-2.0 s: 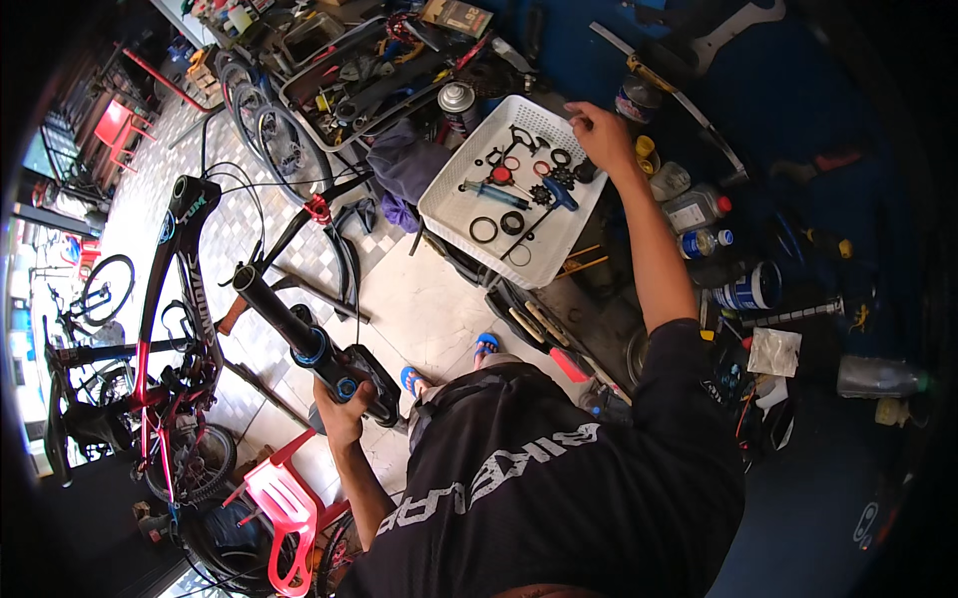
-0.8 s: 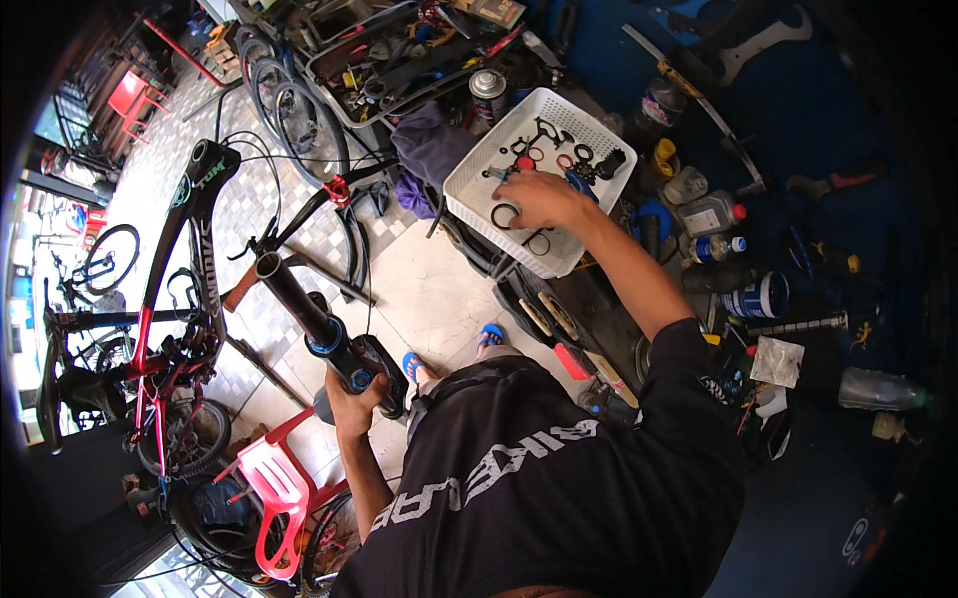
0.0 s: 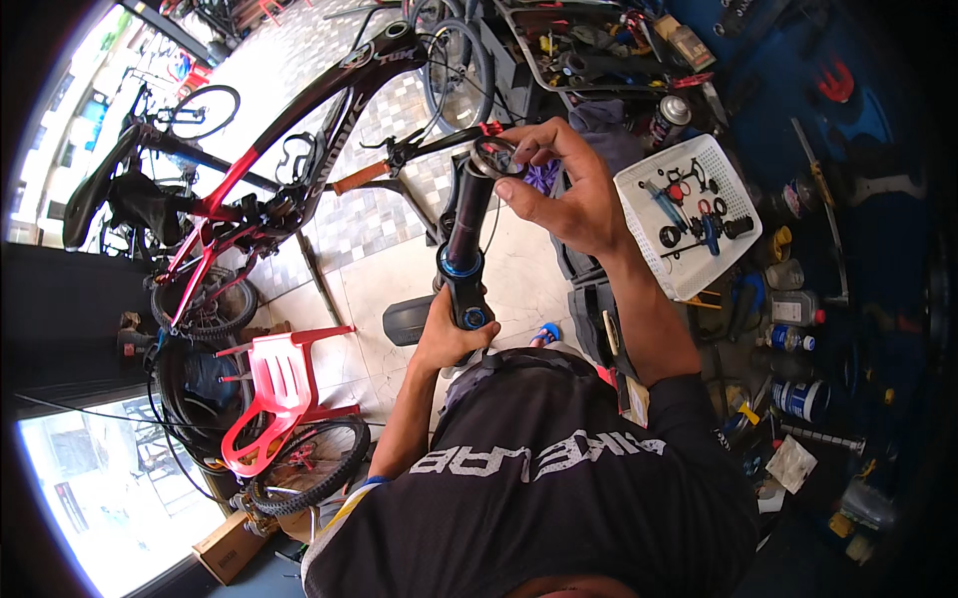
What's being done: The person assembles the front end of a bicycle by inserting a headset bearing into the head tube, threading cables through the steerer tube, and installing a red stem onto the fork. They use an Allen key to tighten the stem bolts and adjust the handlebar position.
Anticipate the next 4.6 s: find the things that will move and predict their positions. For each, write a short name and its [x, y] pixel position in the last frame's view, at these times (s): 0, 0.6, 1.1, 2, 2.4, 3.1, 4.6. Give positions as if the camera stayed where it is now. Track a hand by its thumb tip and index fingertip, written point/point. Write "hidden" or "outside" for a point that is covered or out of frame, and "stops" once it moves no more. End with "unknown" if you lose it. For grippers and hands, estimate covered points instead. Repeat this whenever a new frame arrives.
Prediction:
black suspension fork: [464, 284] [461, 284] [452, 288] [442, 290] [422, 285] [375, 264] [348, 278]
headset bearing ring: [497, 155] [483, 169] [457, 216] [441, 269] [422, 265] hidden hidden
left hand: [498, 329]/[482, 292] [491, 334]/[478, 294] [482, 337]/[468, 297] [471, 334]/[458, 293] [449, 330]/[439, 295] [402, 291]/[393, 264] [323, 260]/[351, 263]
right hand: [504, 195]/[514, 136] [487, 202]/[474, 176] [460, 219]/[457, 183] [445, 289]/[454, 237] [430, 279]/[427, 234] [505, 119]/[529, 112] [505, 131]/[488, 140]

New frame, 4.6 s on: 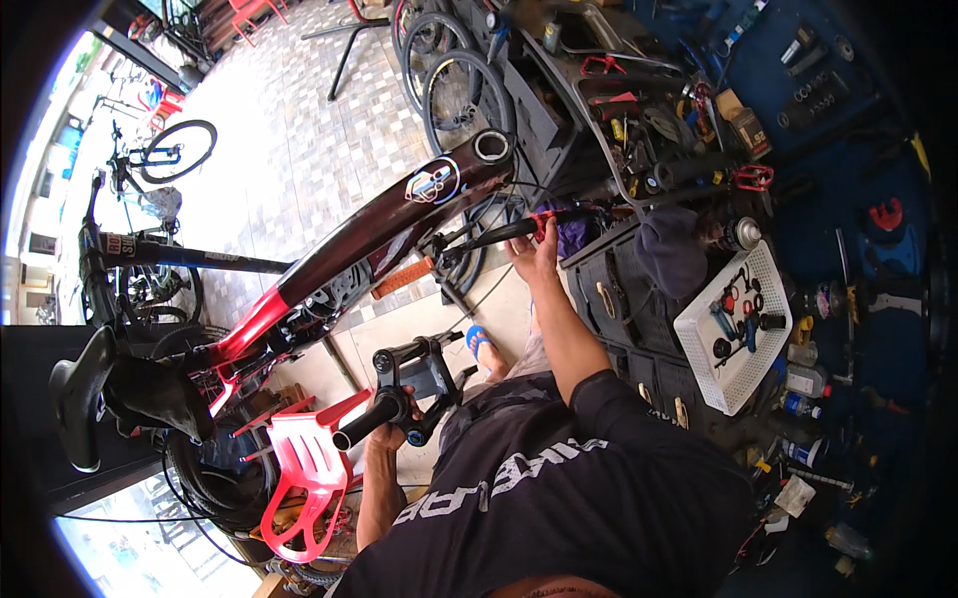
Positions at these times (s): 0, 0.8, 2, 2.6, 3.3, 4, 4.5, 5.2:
black suspension fork: [407, 404] [406, 393] [480, 300] [506, 245] [509, 223] [508, 215] stops
handlebar with red stem and orange grips: [539, 224] [517, 216] [568, 134] [607, 102] [616, 112] [619, 114] [619, 116] [618, 122]
left hand: [373, 384]/[409, 388] [383, 376]/[405, 381] [464, 281]/[483, 279] [486, 219]/[506, 215] [484, 189]/[506, 190] [483, 181]/[504, 184] stops
right hand: [554, 217]/[531, 222] [514, 199]/[505, 213] [575, 161]/[562, 105] [629, 136]/[605, 74] [635, 149]/[624, 82] [638, 151]/[628, 84] [637, 154]/[628, 88] [633, 159]/[628, 97]

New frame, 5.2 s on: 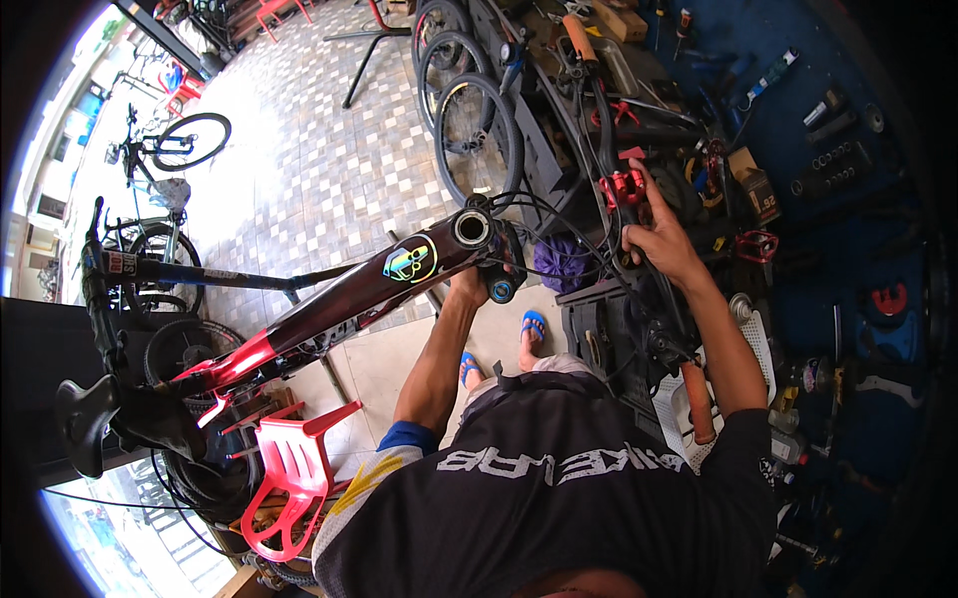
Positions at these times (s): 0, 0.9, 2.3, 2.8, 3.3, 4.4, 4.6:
black suspension fork: [500, 266] [497, 265] [479, 263] [479, 261] [478, 262] [479, 262] [472, 265]
handlebar with red stem and orange grips: [621, 187] [625, 203] stops
left hand: [474, 230]/[497, 233] [463, 229]/[490, 232] [459, 232]/[482, 231] [458, 233]/[479, 231] [459, 232]/[481, 231] [456, 237]/[483, 227] [452, 236]/[475, 219]
right hand: [629, 232]/[635, 162] [617, 230]/[658, 192] [691, 411]/[708, 412] [757, 377]/[759, 373] [742, 366]/[744, 367] [795, 398]/[776, 396] [716, 421]/[715, 426]

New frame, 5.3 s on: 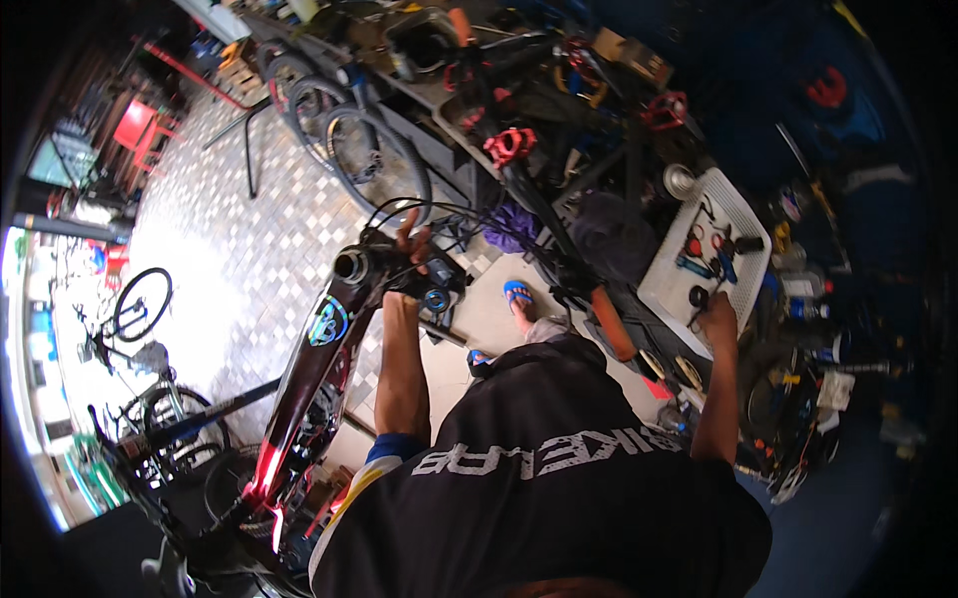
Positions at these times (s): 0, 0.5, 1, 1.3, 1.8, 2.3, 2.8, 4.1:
left hand: [386, 236]/[413, 210] [386, 238]/[417, 215] [394, 219]/[406, 204] [400, 221]/[405, 209] [400, 221]/[401, 213] [385, 225]/[392, 214] [395, 221]/[395, 212] [395, 231]/[400, 219]
right hand: [702, 316]/[713, 303] [723, 260]/[727, 262] [397, 144]/[389, 148] [384, 186]/[378, 192] [388, 189]/[381, 193] [396, 190]/[398, 188] [387, 199]/[390, 191] [408, 195]/[412, 189]

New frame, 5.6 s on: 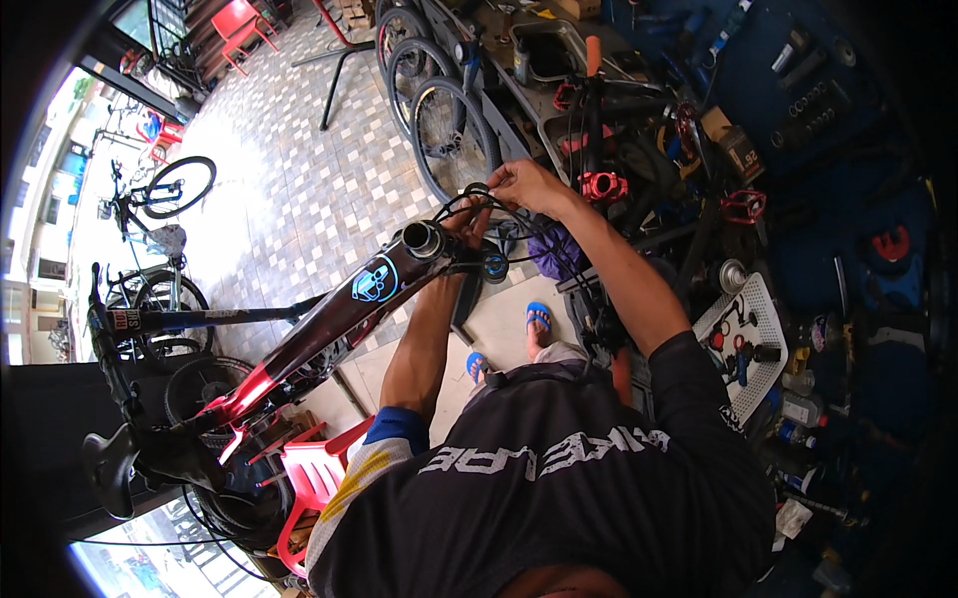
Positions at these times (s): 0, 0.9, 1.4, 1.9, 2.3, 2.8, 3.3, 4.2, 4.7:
thin headset compression ring: hidden [479, 192] [482, 185] [430, 215] [418, 235] [423, 236] [425, 236] hidden hidden
left hand: [463, 211]/[465, 201] [468, 209]/[475, 208] [466, 213]/[473, 203] [455, 210]/[471, 194] [454, 202]/[469, 188] [458, 197]/[473, 183] [460, 195]/[476, 182] [469, 194]/[486, 185] [491, 204]/[503, 201]
right hand: [489, 195]/[489, 188] [484, 196]/[486, 198] [485, 180]/[486, 187] [446, 240]/[427, 199] [437, 258]/[406, 216] [440, 266]/[414, 215] [440, 265]/[417, 216] [440, 261]/[426, 214] [494, 314]/[513, 266]

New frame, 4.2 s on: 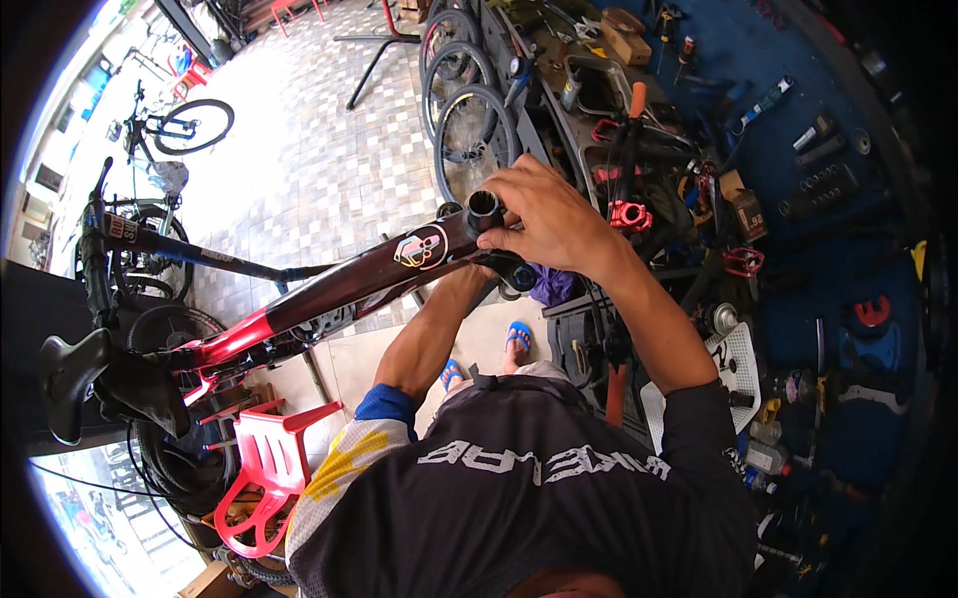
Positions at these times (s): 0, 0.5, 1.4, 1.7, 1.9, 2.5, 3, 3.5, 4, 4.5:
black suspension fork: [507, 266] [508, 259] [506, 254] [505, 252] [508, 252] [506, 263] [499, 267] [462, 249] [479, 249] [473, 246]
red spacer ring: hidden hidden hidden hidden hidden hidden hidden hidden [727, 388] [687, 346]
left hand: [503, 195]/[518, 191] [521, 209]/[532, 209] [519, 204]/[533, 204] [523, 198]/[540, 196] [522, 196]/[539, 194] [476, 223]/[504, 225] [476, 213]/[505, 221] [446, 205]/[473, 204] [460, 215]/[484, 212] [456, 211]/[481, 211]
right hand: [487, 241]/[484, 194] [510, 310]/[536, 269] [501, 276]/[519, 244] [502, 268]/[522, 244] [504, 268]/[521, 241] [493, 280]/[516, 245] [482, 245]/[496, 193] [466, 243]/[483, 190] [742, 368]/[748, 361] [713, 381]/[721, 374]

